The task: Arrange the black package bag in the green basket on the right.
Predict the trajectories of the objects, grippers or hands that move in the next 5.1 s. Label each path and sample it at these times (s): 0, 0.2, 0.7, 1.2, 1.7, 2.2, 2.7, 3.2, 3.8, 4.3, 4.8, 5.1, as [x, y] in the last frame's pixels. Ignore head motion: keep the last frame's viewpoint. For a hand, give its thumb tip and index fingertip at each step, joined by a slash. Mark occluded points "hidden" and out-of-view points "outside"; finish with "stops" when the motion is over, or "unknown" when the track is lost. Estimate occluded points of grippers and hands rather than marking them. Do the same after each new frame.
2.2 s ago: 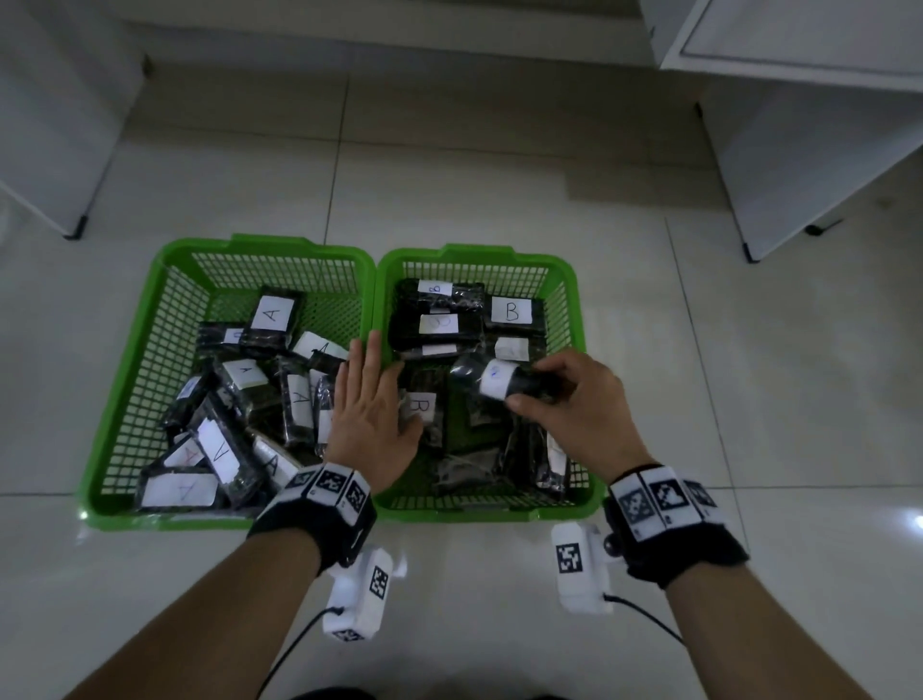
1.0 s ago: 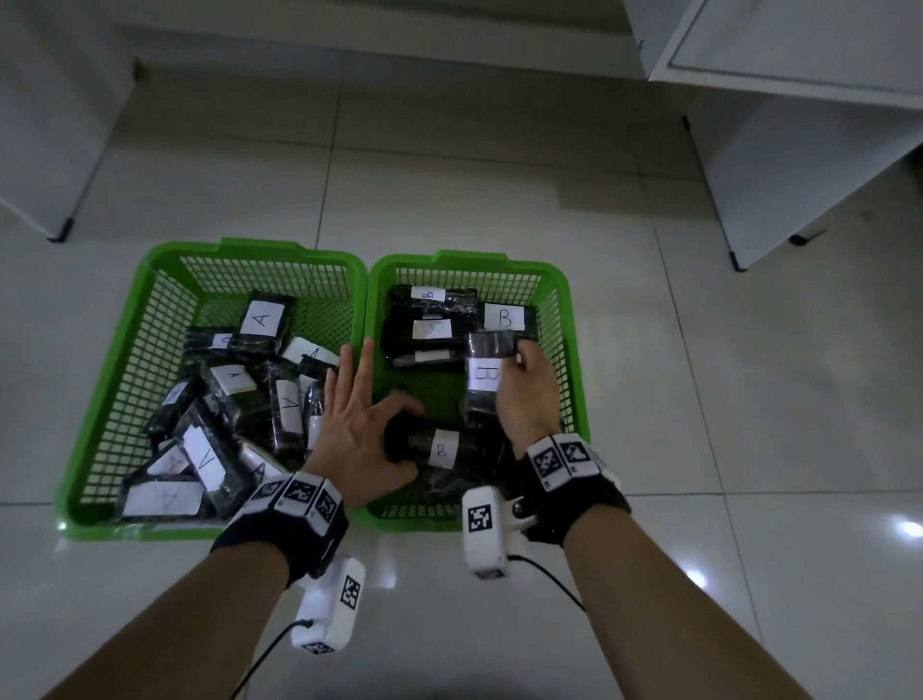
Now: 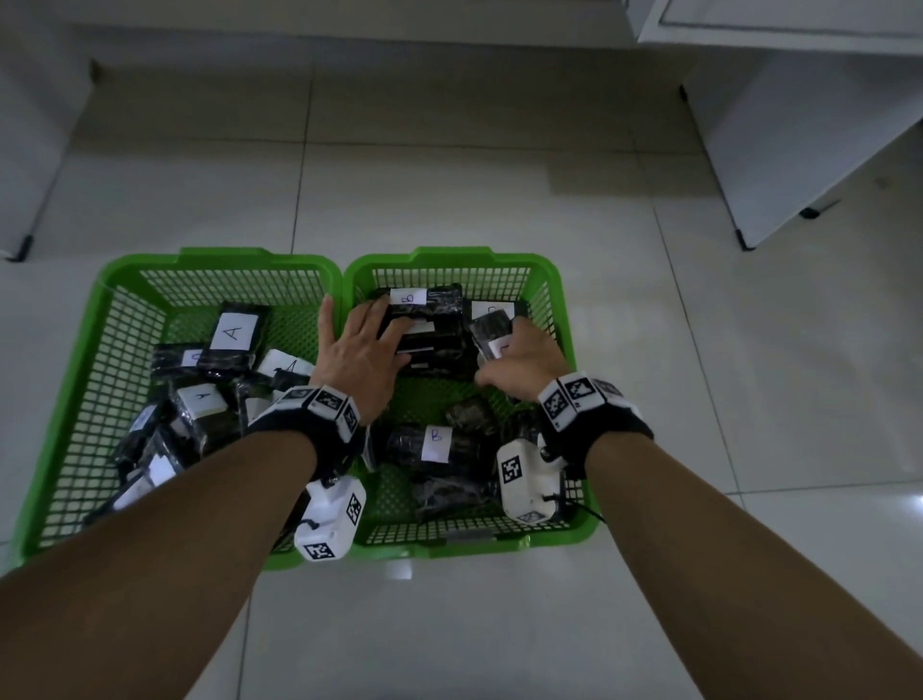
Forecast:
black package with bold B label: [493, 336] [480, 341] [477, 336] [487, 337] [469, 330] [489, 341] [498, 300] [492, 311] [489, 322] [486, 313] stops
left hand: [406, 348]/[408, 314] [407, 347]/[409, 313] [405, 354]/[407, 320] [403, 359]/[409, 319] [363, 358]/[340, 280] [369, 370]/[343, 283] [371, 367]/[345, 281] [388, 337]/[361, 263] [416, 311]/[417, 292] [389, 326]/[407, 271] [364, 334]/[394, 265] [361, 338]/[391, 265]
right hand: [476, 377]/[501, 348] [485, 383]/[497, 338] [484, 391]/[490, 338] [494, 369]/[501, 334] [460, 375]/[471, 354] [497, 378]/[503, 337] [481, 336]/[513, 287] [519, 332]/[498, 293] [518, 329]/[506, 316] [517, 331]/[508, 301] [523, 314]/[509, 305] [524, 352]/[527, 279]

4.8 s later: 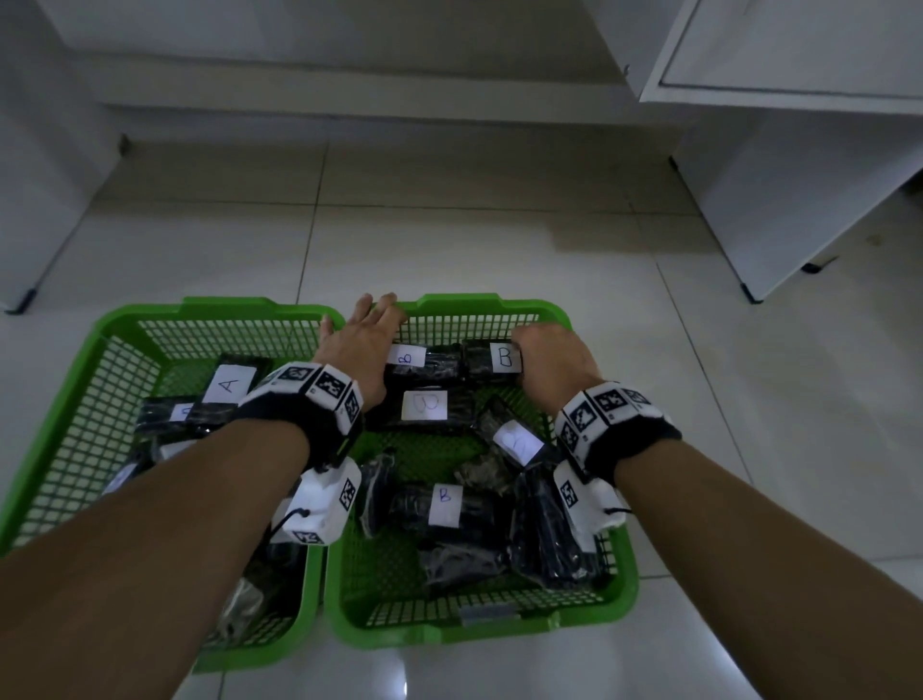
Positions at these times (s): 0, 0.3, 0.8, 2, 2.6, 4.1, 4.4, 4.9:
black package with clipped-corner label: [541, 530] [541, 530] [541, 530] [538, 516] [488, 437] [493, 381] [428, 380] [409, 374]
left hand: [366, 386]/[400, 315] [364, 389]/[397, 315] [366, 385]/[396, 316] [462, 500]/[465, 491] [470, 445]/[461, 443] [375, 395]/[359, 339] [360, 442]/[342, 356] [365, 444]/[341, 358]
right hand: [534, 364]/[519, 355] [536, 404]/[537, 328] [529, 413]/[525, 350] [532, 562]/[540, 490] [521, 468]/[492, 444] [495, 430]/[507, 380] [415, 426]/[445, 405] [399, 406]/[420, 394]

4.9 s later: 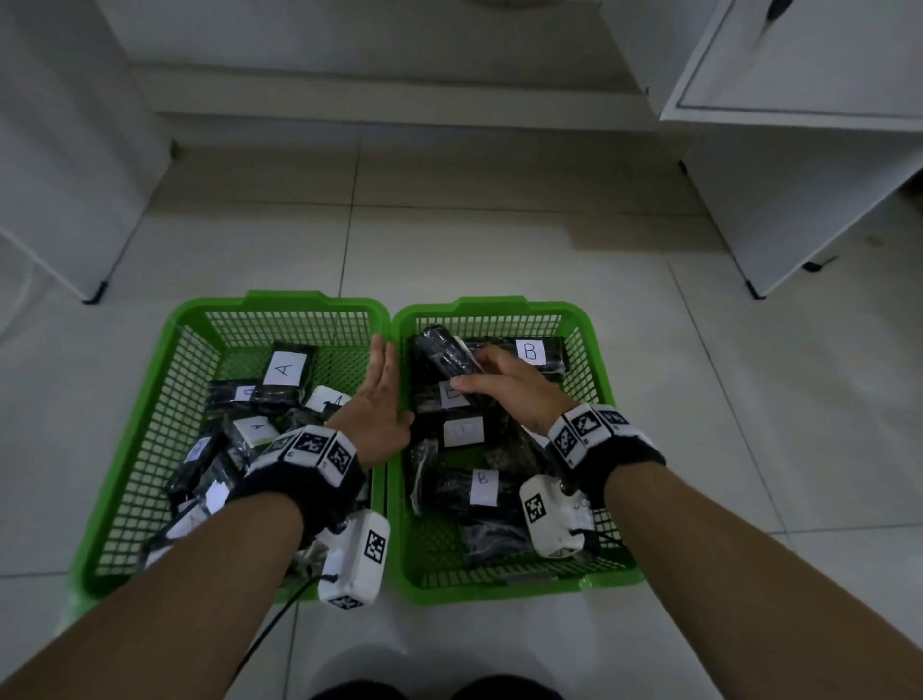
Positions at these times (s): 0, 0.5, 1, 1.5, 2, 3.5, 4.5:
black package with clipped-corner label: [451, 358] [448, 388] [528, 352] [460, 362] [448, 353] [528, 402] [539, 397]
black package with faint label: [544, 431] [544, 431] [544, 431] [533, 424] [558, 421] [527, 548] [527, 548]
left hand: [416, 418]/[394, 343] [415, 416]/[393, 341] [451, 361]/[419, 309] [436, 362]/[433, 338] [419, 358]/[412, 343] [449, 436]/[457, 412] [448, 433]/[456, 415]
right hand: [448, 384]/[462, 375] [449, 402]/[463, 411] [534, 395]/[541, 341] [538, 424]/[548, 403] [555, 402]/[552, 411] [561, 412]/[537, 386] [565, 415]/[560, 399]

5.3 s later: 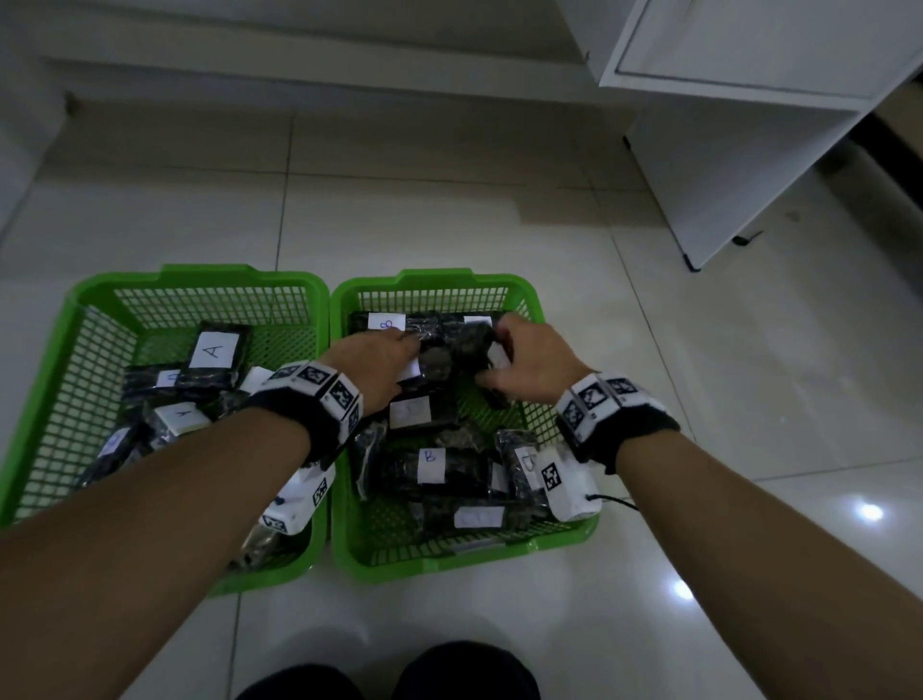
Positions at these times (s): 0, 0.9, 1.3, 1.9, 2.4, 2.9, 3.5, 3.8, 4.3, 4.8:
black package with clipped-corner label: [476, 346] [449, 356] [387, 351] [386, 356] [386, 357] [386, 358] [388, 358] [385, 354] [484, 326] [470, 365]
shiny black package with B label: [522, 463] [522, 463] [524, 465] [477, 384] [473, 385] [476, 378] [472, 375] [472, 375] [472, 375] hidden
left hand: [396, 382]/[407, 357] [446, 353]/[433, 333] [376, 349]/[355, 338] [377, 353]/[357, 339] [377, 357]/[358, 339] [375, 358]/[359, 338] [375, 358]/[358, 339] [376, 349]/[357, 338] [433, 371]/[425, 358] [368, 413]/[372, 397]
right hand: [479, 369]/[500, 346] [469, 393]/[482, 351] [519, 460]/[503, 439] [485, 396]/[490, 375] [493, 397]/[475, 370] [505, 390]/[503, 385] [485, 374]/[477, 337] [479, 371]/[469, 323] [499, 362]/[489, 321] [495, 378]/[477, 337]

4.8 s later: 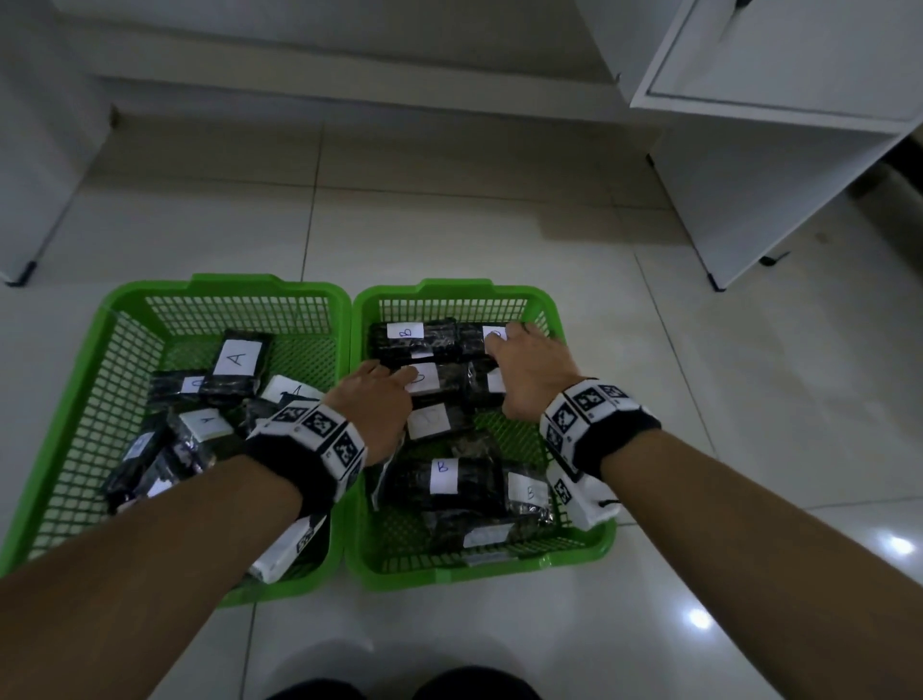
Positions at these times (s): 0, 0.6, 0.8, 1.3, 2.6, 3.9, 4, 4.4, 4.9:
black package with narrow B label: [443, 476] [443, 476] [443, 476] [443, 476] [445, 475] [525, 452] hidden hidden hidden
small dark packet with B label: [384, 470] [384, 470] [384, 470] [384, 470] [384, 470] [384, 463] [385, 465] [412, 478] [456, 416]
small dark packet with B label: [472, 446] [472, 446] [472, 446] [472, 446] [472, 446] [472, 446] [472, 446] [461, 459] [406, 510]
left hand: [388, 426]/[392, 410] [395, 425]/[395, 412] [383, 405]/[396, 389] [369, 392]/[371, 342] [382, 399]/[386, 375] [401, 483]/[395, 435] [398, 487]/[401, 439] [420, 509]/[431, 468] [449, 414]/[443, 399]
right hand: [516, 394]/[498, 353] [520, 395]/[501, 354] [502, 396]/[489, 371] [437, 430]/[435, 422] [455, 501]/[446, 454] [531, 468]/[534, 437] [501, 464]/[505, 438] [482, 466]/[488, 429] [491, 435]/[485, 418]

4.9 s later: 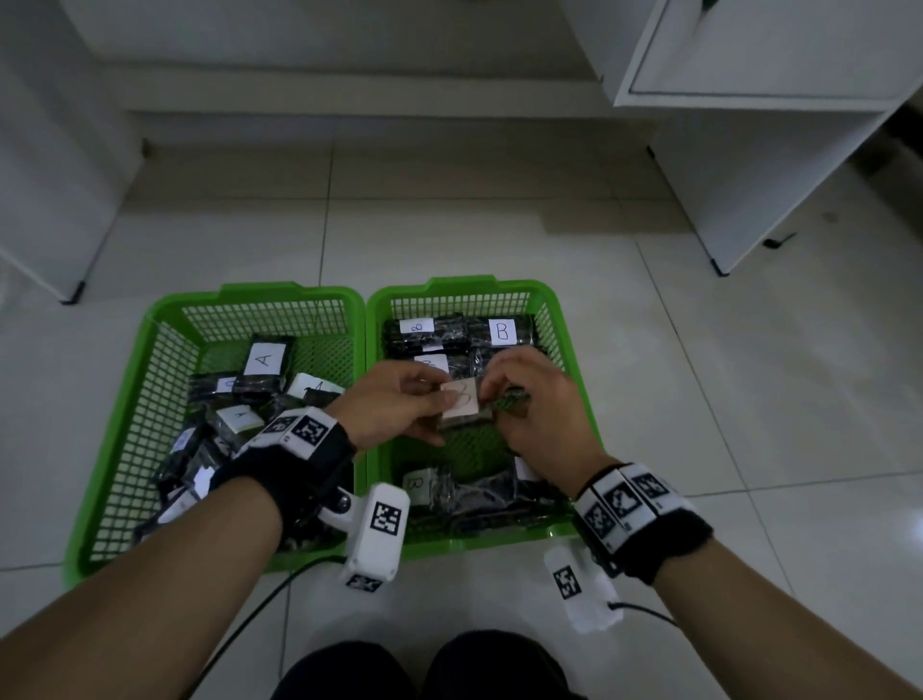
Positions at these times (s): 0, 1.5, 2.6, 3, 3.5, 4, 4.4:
small dark packet with B label: [463, 400] [483, 321] [528, 313] [529, 313] [535, 306] [515, 322] [518, 317]
small dark packet with B label: [421, 486] [427, 477] [492, 315] [489, 316] [493, 320] [483, 316] [477, 313]
left hand: [456, 398]/[451, 386] [432, 448]/[438, 432] [482, 338]/[480, 316] [483, 339]/[482, 314] [489, 346]/[490, 314] [472, 335]/[475, 318] [456, 338]/[462, 324]
right hand: [496, 417]/[489, 401] [449, 471]/[443, 448] [530, 335]/[527, 318] [526, 336]/[523, 316] [527, 329]/[524, 292] [518, 342]/[511, 321] [512, 408]/[514, 369]

